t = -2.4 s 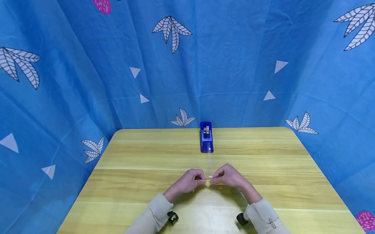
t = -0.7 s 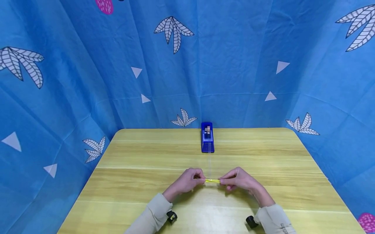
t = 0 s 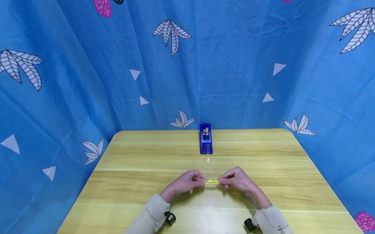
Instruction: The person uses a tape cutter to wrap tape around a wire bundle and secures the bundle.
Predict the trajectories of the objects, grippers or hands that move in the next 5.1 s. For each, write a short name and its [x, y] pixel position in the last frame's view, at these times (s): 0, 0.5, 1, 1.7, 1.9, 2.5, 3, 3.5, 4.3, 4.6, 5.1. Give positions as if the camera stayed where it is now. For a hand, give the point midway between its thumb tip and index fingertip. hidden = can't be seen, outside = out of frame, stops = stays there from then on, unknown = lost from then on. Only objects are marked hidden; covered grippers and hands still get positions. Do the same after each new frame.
yellow wire bundle: [214, 182] [213, 179] [213, 178] [212, 177] stops
left hand: [206, 181] [204, 179] [202, 178] [203, 177] [204, 177] [203, 176] stops
right hand: [220, 180] [219, 178] [218, 174] [218, 177] [218, 177] [217, 175] [219, 172] [219, 176] [219, 174] [219, 169] [218, 174]

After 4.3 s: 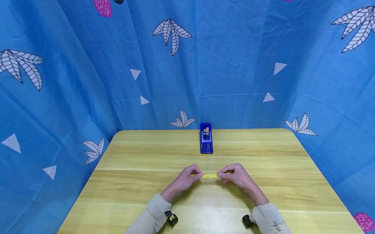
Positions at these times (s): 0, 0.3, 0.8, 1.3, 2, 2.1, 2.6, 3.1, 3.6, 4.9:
right hand: [219, 174] [219, 169] [219, 173] [220, 172] [219, 169] [219, 167] [221, 164] [219, 171] stops

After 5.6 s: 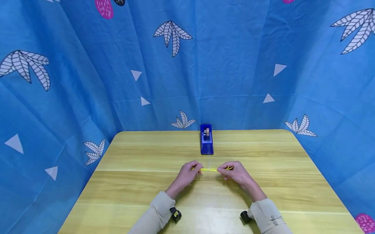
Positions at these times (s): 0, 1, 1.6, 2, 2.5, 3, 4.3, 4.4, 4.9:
right hand: [219, 170] [220, 165] [219, 168] [220, 165] [221, 160] [220, 163] [220, 163] [220, 163] [224, 154]

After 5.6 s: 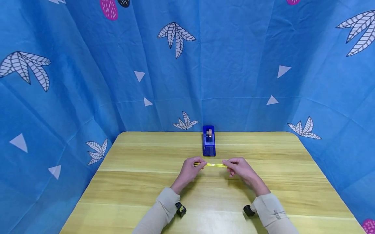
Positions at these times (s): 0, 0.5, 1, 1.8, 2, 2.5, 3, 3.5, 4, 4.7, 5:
right hand: [223, 164] [224, 161] [223, 162] [221, 160] [221, 163] [221, 163] [224, 155] [223, 162] [223, 161] [223, 155] [226, 152]

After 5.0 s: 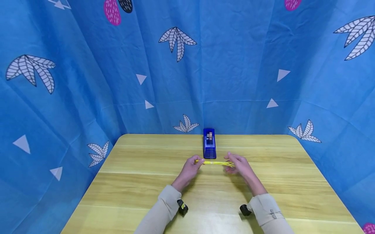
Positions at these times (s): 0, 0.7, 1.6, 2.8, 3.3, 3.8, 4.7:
right hand: [227, 155] [224, 163] [227, 154] [223, 161] [230, 152] [223, 161] [224, 154]

